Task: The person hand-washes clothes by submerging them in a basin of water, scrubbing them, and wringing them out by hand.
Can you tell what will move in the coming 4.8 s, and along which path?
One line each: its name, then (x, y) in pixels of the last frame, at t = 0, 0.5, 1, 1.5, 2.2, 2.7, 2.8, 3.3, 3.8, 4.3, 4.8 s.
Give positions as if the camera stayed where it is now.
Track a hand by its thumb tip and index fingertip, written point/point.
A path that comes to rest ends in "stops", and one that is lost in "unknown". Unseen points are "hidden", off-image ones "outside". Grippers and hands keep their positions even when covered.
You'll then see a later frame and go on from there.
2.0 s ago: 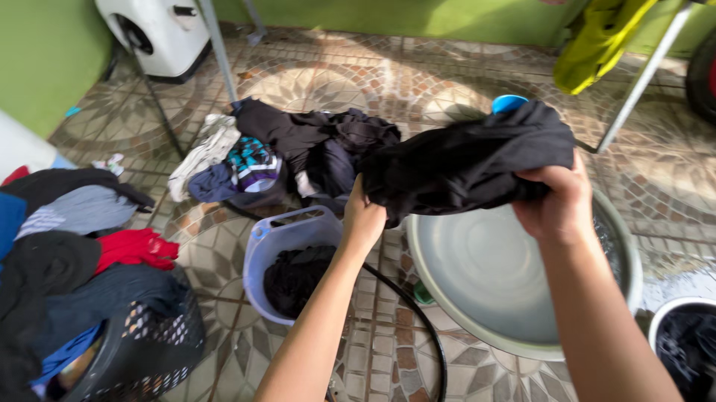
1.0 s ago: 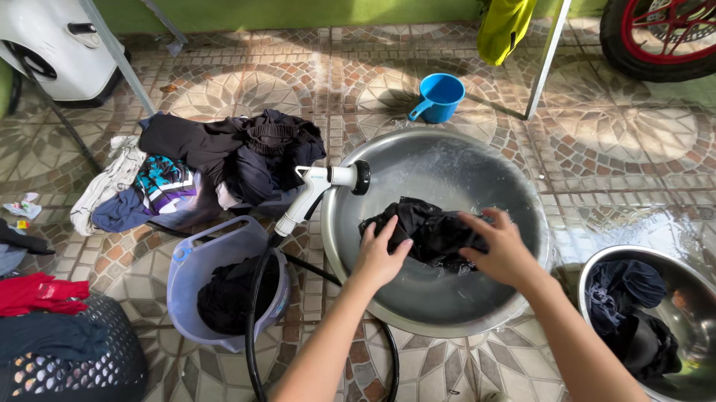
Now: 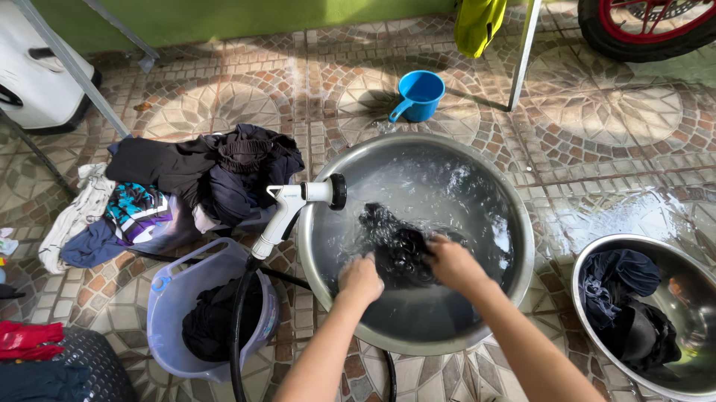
black garment: (397, 248) (437, 244) (431, 244) (436, 239) (427, 242) (421, 268) (428, 268) (431, 235) (433, 240) (428, 238) (425, 244)
left hand: (375, 276)/(369, 249) (386, 273)/(383, 263) (414, 217)/(426, 218) (420, 238)/(401, 202) (410, 287)/(394, 273) (367, 307)/(374, 293) (355, 288)/(365, 277) (319, 215)/(328, 200) (366, 211)/(364, 187) (403, 316)/(384, 282) (362, 255)/(361, 253)
right hand: (424, 255)/(425, 244) (495, 215)/(506, 178) (441, 264)/(440, 245) (508, 221)/(509, 193) (427, 270)/(431, 242) (441, 301)/(447, 279) (461, 284)/(457, 266) (586, 186)/(572, 174) (512, 197)/(508, 189) (444, 299)/(452, 268) (472, 243)/(460, 248)

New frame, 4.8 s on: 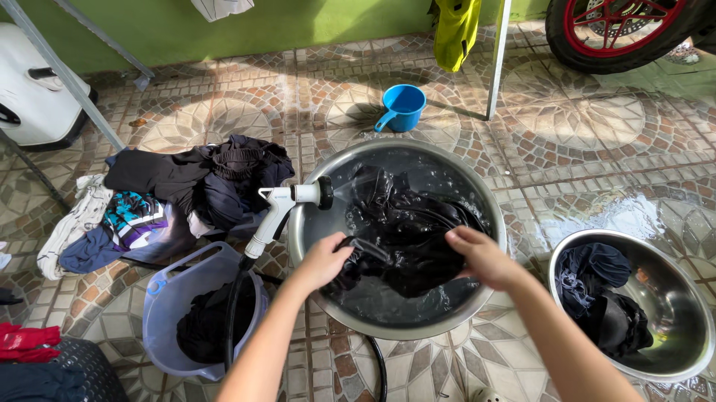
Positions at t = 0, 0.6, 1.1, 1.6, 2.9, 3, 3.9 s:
black garment: (408, 237) (414, 225) (419, 223) (414, 229) (397, 240) (400, 247) (388, 240)
left hand: (350, 248)/(349, 248) (355, 193)/(356, 189) (428, 230)/(426, 233) (430, 288)/(417, 287) (341, 209)/(353, 187) (352, 235)/(366, 197) (368, 272)/(367, 236)
right hand: (451, 233)/(441, 239) (515, 212)/(505, 189) (483, 245)/(473, 239) (454, 260)/(441, 242) (449, 214)/(435, 198) (439, 229)/(439, 197) (423, 272)/(416, 241)

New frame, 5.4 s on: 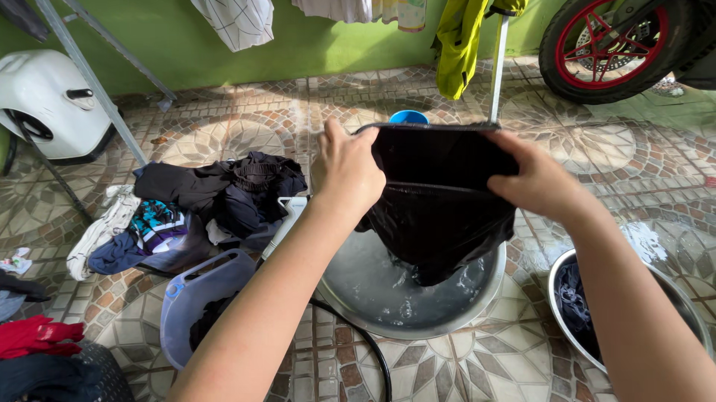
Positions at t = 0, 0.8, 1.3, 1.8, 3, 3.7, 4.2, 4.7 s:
black garment: (436, 199) (416, 259) (409, 266) (410, 268) (420, 260) (419, 266) (445, 232) (476, 228)
left hand: (359, 168)/(371, 132) (387, 278)/(395, 240) (383, 292)/(388, 258) (381, 288)/(380, 246) (407, 222)/(409, 208) (393, 260)/(389, 239) (451, 301)/(394, 230) (403, 248)/(410, 231)
right hand: (490, 183)/(475, 135) (448, 282)/(451, 241) (433, 284)/(431, 251) (442, 278)/(433, 243) (448, 252)/(440, 239) (440, 260)/(448, 255) (480, 170)/(469, 179) (577, 165)/(565, 174)

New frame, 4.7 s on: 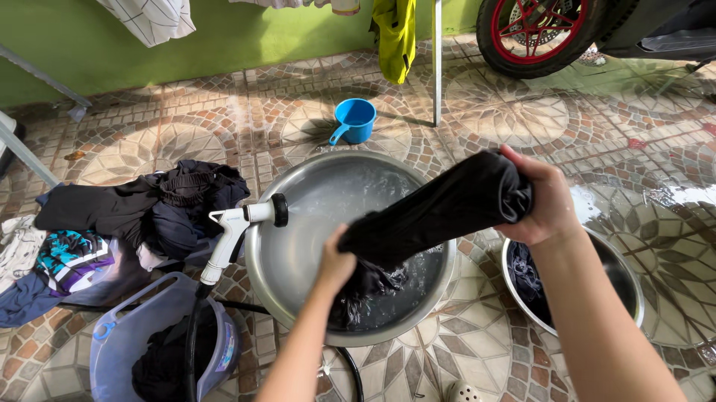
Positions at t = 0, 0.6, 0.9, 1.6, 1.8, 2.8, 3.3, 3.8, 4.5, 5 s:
black garment: (420, 221) (406, 218) (388, 253) (372, 262) (377, 263) (333, 236) (355, 238) (369, 266) (343, 271) (365, 229)
left hand: (352, 248)/(358, 228) (336, 196)/(337, 176) (337, 246)/(342, 230) (353, 288)/(347, 268) (350, 297)/(345, 286) (332, 218)/(329, 174) (348, 248)/(333, 188) (351, 303)/(338, 261) (281, 288)/(293, 266) (348, 253)/(336, 209)
right hand: (507, 150)/(495, 160) (479, 206)/(476, 208) (437, 240)/(444, 220) (392, 283)/(381, 253) (390, 287)/(383, 254) (349, 229)/(318, 159) (368, 232)/(335, 187) (392, 285)/(375, 253) (388, 278)/(374, 253) (394, 216)/(369, 188)

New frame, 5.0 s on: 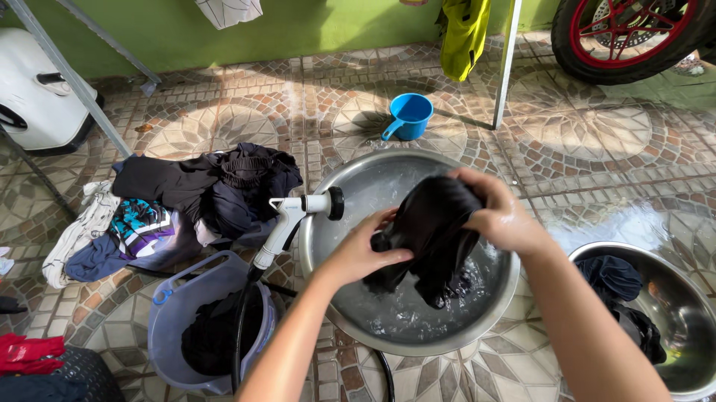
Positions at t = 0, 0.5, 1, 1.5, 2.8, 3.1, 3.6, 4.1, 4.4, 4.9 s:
black garment: (431, 234) (423, 243) (421, 259) (431, 269) (418, 275) (415, 284) (419, 283) (431, 266) (429, 271) (416, 281)
left hand: (409, 256)/(398, 208) (406, 258)/(392, 208) (394, 258)/(386, 224) (410, 232)/(403, 206) (430, 269)/(417, 248) (420, 268)/(415, 272) (422, 257)/(430, 264) (412, 233)/(459, 246) (445, 257)/(457, 258) (454, 270)/(431, 256)
right hand: (468, 224)/(443, 192) (443, 238)/(416, 194) (437, 298)/(408, 265) (456, 277)/(414, 239) (434, 225)/(430, 221) (450, 246)/(447, 247) (455, 239)/(452, 234) (471, 192)/(422, 173) (426, 198)/(427, 185) (404, 234)/(409, 220)

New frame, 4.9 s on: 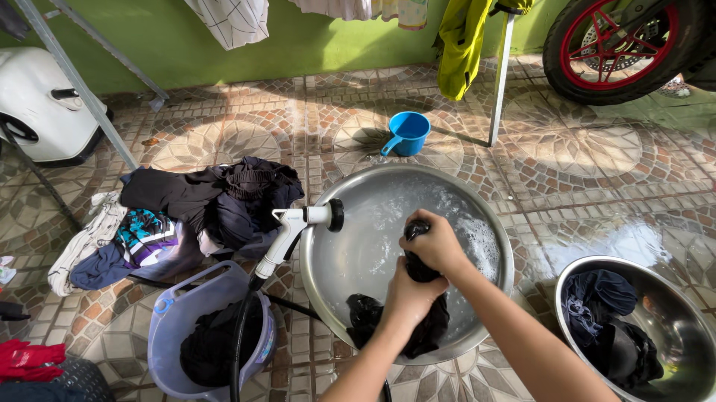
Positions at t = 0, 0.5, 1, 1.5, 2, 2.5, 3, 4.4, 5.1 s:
black garment: (414, 290) (414, 291) (423, 292) (425, 294) (424, 292) (409, 290) (400, 290) (390, 243) (412, 266)
left hand: (451, 279)/(429, 266) (428, 268)/(431, 269) (409, 261)/(447, 279) (417, 274)/(456, 288) (456, 280)/(457, 279) (441, 273)/(401, 244) (428, 263)/(412, 254) (413, 224)/(412, 217) (429, 229)/(428, 232)
right hand: (402, 244)/(408, 231) (427, 245)/(410, 213) (456, 233)/(409, 197) (449, 216)/(434, 215) (422, 213)/(407, 210) (410, 225)/(398, 225) (397, 228)/(399, 216) (391, 253)/(400, 218) (411, 291)/(404, 270)

